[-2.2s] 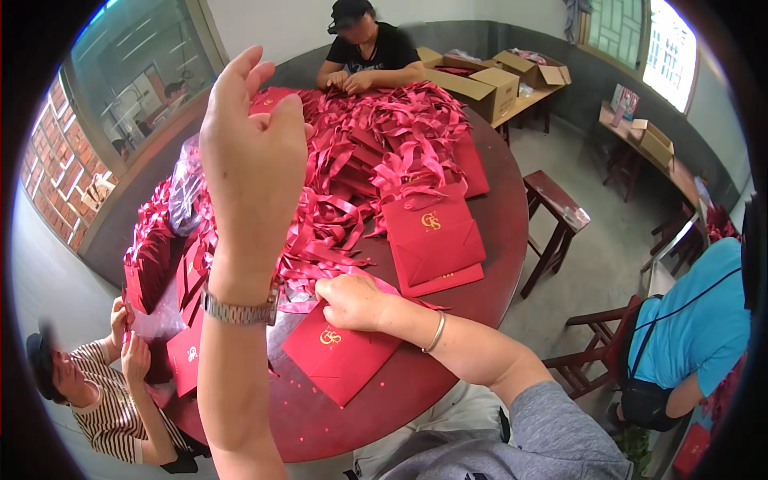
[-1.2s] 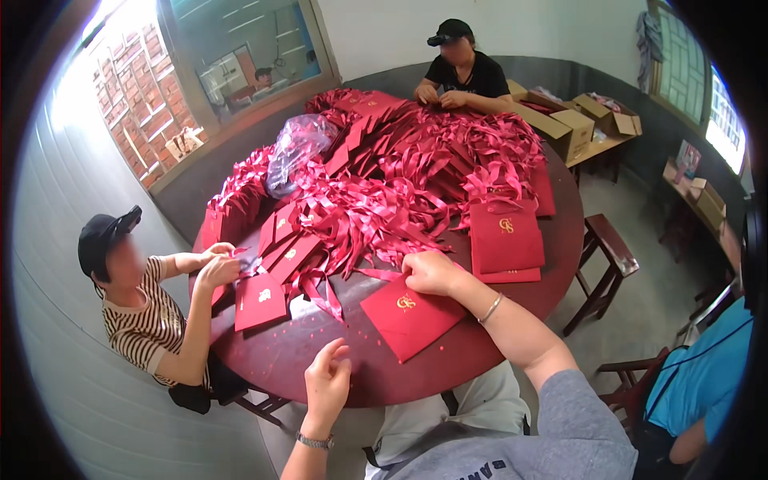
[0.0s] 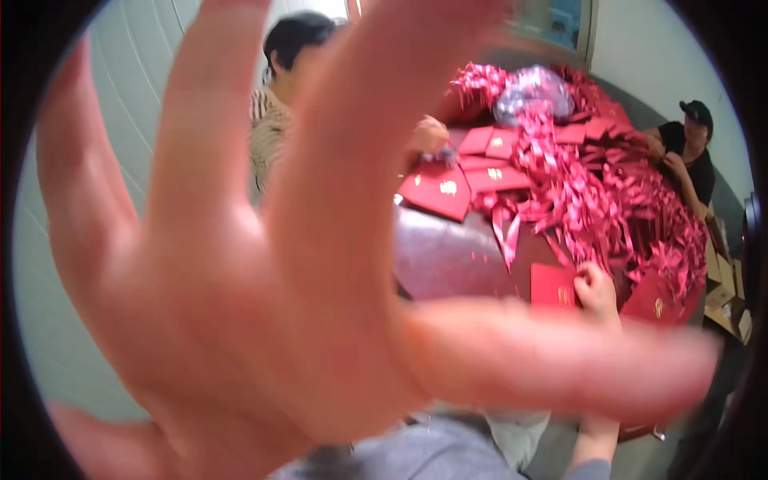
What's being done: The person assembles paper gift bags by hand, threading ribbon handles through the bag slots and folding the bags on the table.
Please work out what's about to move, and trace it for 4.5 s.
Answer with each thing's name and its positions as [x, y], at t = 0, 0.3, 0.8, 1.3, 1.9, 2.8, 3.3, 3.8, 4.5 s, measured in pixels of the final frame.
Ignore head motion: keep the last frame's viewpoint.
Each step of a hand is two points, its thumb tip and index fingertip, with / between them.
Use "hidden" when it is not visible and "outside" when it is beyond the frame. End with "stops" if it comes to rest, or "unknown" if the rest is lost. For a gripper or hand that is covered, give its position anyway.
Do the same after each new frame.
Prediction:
red paper gift bag: [554, 288] [552, 310] [560, 298] [558, 309] [558, 308] [556, 310] [557, 309] [554, 320] [549, 306]
pink satin ribbon: hidden hidden hidden hidden hidden hidden hidden [560, 262] [594, 295]
left hand: [164, 281]/[192, 112] [182, 305]/[203, 125] [256, 399]/[288, 265] [320, 412]/[361, 307] [391, 377]/[420, 287] [499, 313]/[506, 266] [561, 312]/[561, 283] [549, 284]/[552, 265] [539, 263]/[536, 265]
right hand: [576, 286]/[576, 279] [574, 281]/[574, 273] [576, 280]/[576, 272] [578, 281]/[578, 273] [577, 281]/[578, 272] [577, 281]/[578, 272] [575, 280]/[577, 270] [575, 281]/[579, 272] [616, 332]/[617, 308]

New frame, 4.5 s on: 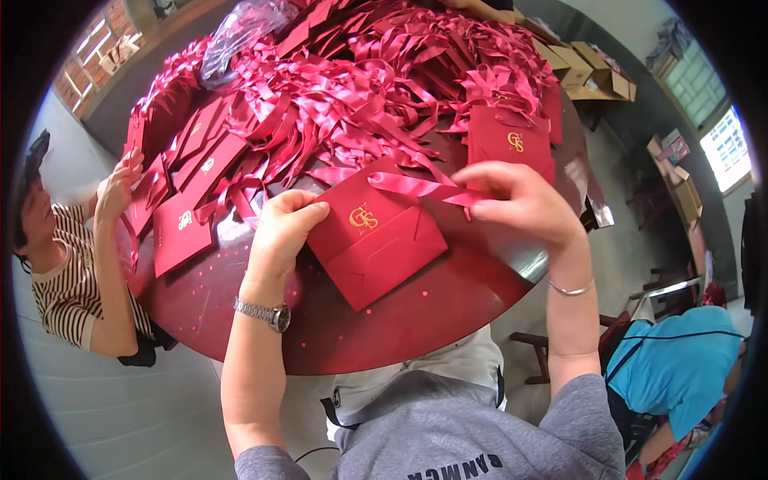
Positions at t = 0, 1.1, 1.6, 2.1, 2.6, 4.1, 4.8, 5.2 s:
red paper gift bag: [374, 235] [380, 257] [390, 263] [379, 246] [374, 255] [406, 217] [396, 245] [395, 245]
pink satin ribbon: [418, 188] [341, 190] [344, 200] [345, 184] [350, 183] [334, 182] [354, 176] [363, 181]
left hand: [324, 203]/[326, 205] [336, 222]/[342, 219] [346, 234]/[353, 219] [344, 225]/[346, 220] [347, 226]/[345, 216] [336, 231]/[338, 214] [349, 197]/[349, 198] [351, 218]/[369, 206]
right hand: [480, 211]/[460, 182] [363, 200]/[356, 192] [364, 211]/[357, 202] [374, 202]/[364, 191] [369, 216]/[375, 215] [349, 226]/[358, 224] [368, 204]/[365, 182] [378, 213]/[374, 194]

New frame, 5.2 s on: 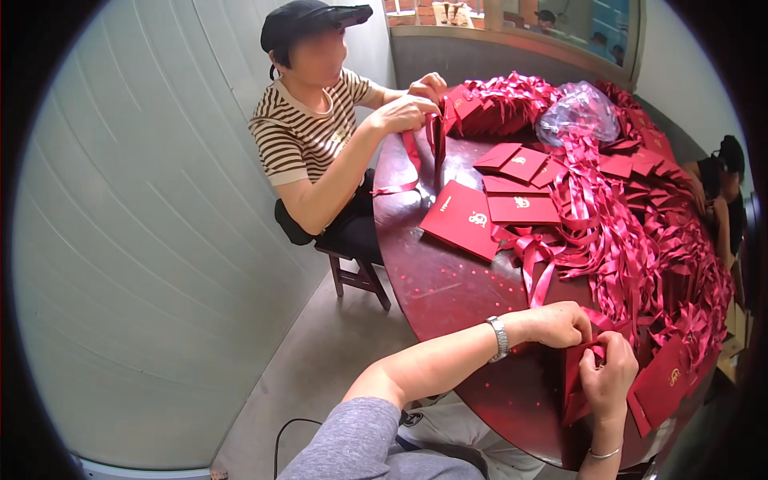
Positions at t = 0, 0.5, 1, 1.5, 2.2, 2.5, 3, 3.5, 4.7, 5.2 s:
red paper gift bag: [577, 378] [575, 385] [572, 397] [574, 391] [565, 416] [560, 412] [557, 417] [562, 392] stops
pink satin ribbon: [599, 324] [590, 323] [591, 340] [573, 319] [579, 320] [586, 324] [587, 336] [589, 349] stops
pink satin ribbon: hidden hidden hidden hidden hidden hidden hidden hidden [600, 307] [611, 335]
left hand: [575, 339]/[586, 341] [573, 357]/[580, 354] [567, 367]/[573, 363] [538, 272]/[543, 265] [586, 374]/[583, 368] [592, 369]/[588, 362] [581, 375]/[582, 369] [541, 228]/[503, 177] [576, 328]/[580, 321] [592, 327]/[594, 321]
right hand: [591, 352]/[602, 341] [591, 363]/[601, 349] [590, 373]/[599, 367] [590, 367]/[590, 356] [594, 351]/[598, 353] [591, 349]/[592, 343] [601, 347]/[604, 348] [615, 333]/[624, 320] [599, 340]/[619, 308] [621, 343]/[626, 331]

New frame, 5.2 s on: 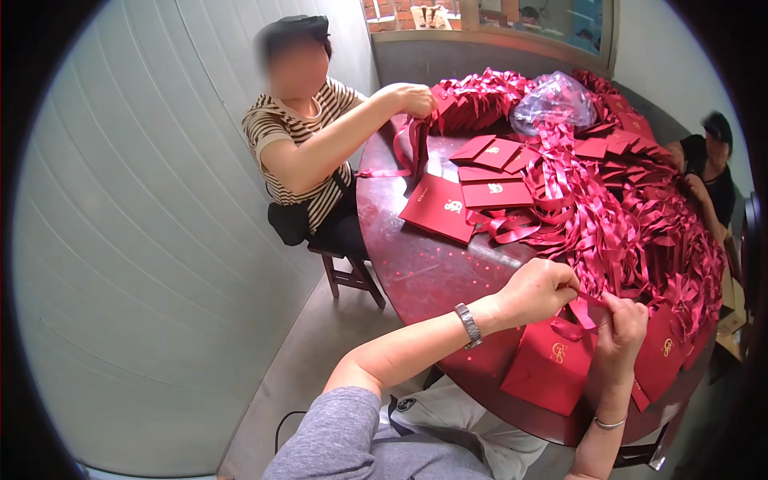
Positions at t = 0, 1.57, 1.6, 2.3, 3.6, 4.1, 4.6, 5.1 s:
pink satin ribbon: [592, 299] [565, 253] [564, 254] [552, 249] [559, 230] [540, 247] [549, 258] [564, 258]
left hand: [571, 292]/[574, 286] [555, 232]/[555, 240] [555, 233]/[554, 240] [551, 247]/[559, 244] [548, 246]/[549, 251] [546, 240]/[554, 241] [550, 261]/[551, 264] [557, 256]/[563, 259]
right hand: [604, 307]/[607, 294] [569, 268]/[570, 264] [572, 263]/[571, 262] [557, 252]/[560, 237] [581, 209]/[582, 209] [554, 250]/[554, 242] [567, 251]/[564, 242] [574, 261]/[572, 256]

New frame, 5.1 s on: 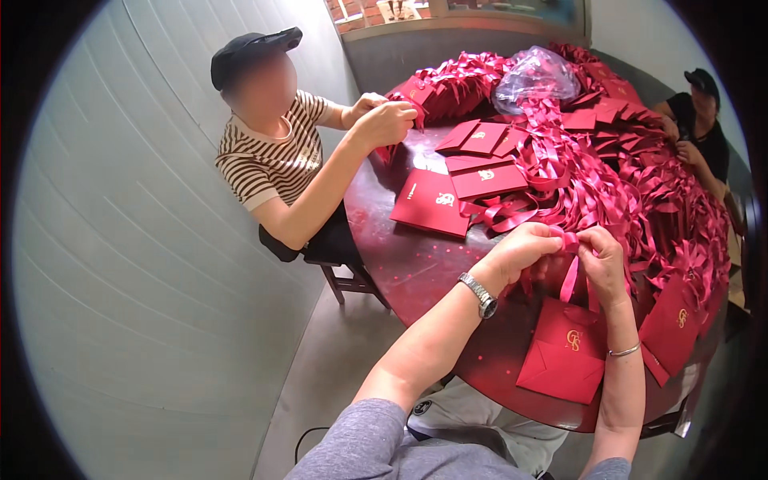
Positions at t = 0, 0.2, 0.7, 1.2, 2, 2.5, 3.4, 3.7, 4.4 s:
red paper gift bag: [566, 352] [566, 352] [566, 352] [566, 352] [566, 352] [566, 352] [568, 353] [572, 342] [552, 302]
pink satin ribbon: [574, 300] [574, 300] [574, 300] [574, 300] [574, 300] [574, 300] [596, 287] [597, 287] hidden
pink satin ribbon: [570, 242] [568, 232] [518, 255] [559, 210] [573, 250] [600, 247] [714, 332] [632, 347] [634, 321]
left hand: [563, 242]/[569, 243] [563, 228]/[564, 240] [542, 229]/[542, 217] [513, 175]/[476, 146] [566, 266]/[568, 259] [572, 263]/[567, 278] [584, 315]/[583, 303] [581, 309]/[581, 295] [507, 255]/[517, 225]
right hand: [580, 244]/[577, 238] [584, 238]/[581, 231] [620, 215]/[645, 192] [558, 250]/[549, 241] [584, 232]/[579, 227] [631, 250]/[626, 245] [737, 284]/[741, 265] [640, 304]/[641, 282] [605, 256]/[604, 254]

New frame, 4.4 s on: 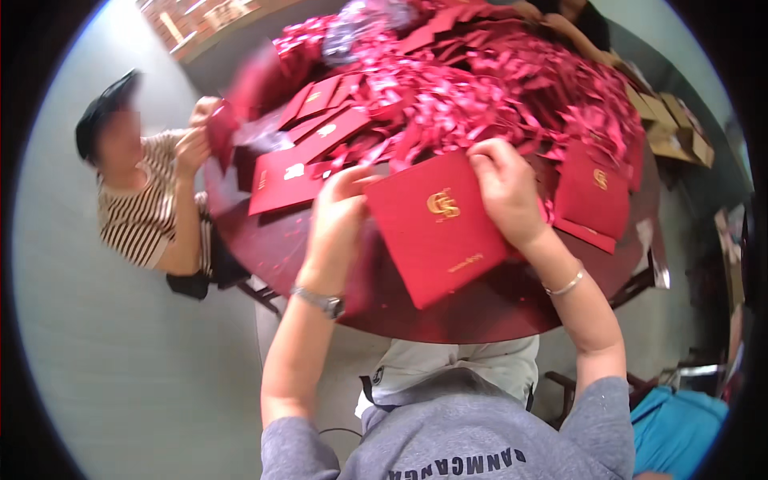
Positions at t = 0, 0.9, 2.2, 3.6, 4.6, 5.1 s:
red paper gift bag: [439, 226] [465, 238] [476, 261] [478, 273] [472, 244] [458, 232]
pink satin ribbon: [542, 210] [554, 212] [479, 196] [481, 214] [474, 182] [510, 209]
left hand: [371, 199]/[371, 166] [458, 195]/[463, 188] [466, 205]/[471, 198] [467, 210]/[471, 207] [432, 209]/[429, 198] [417, 193]/[409, 193]
right hand: [478, 157]/[477, 156] [488, 176]/[491, 170] [487, 200]/[485, 196] [485, 226]/[490, 208] [495, 197]/[493, 181] [563, 231]/[556, 223]

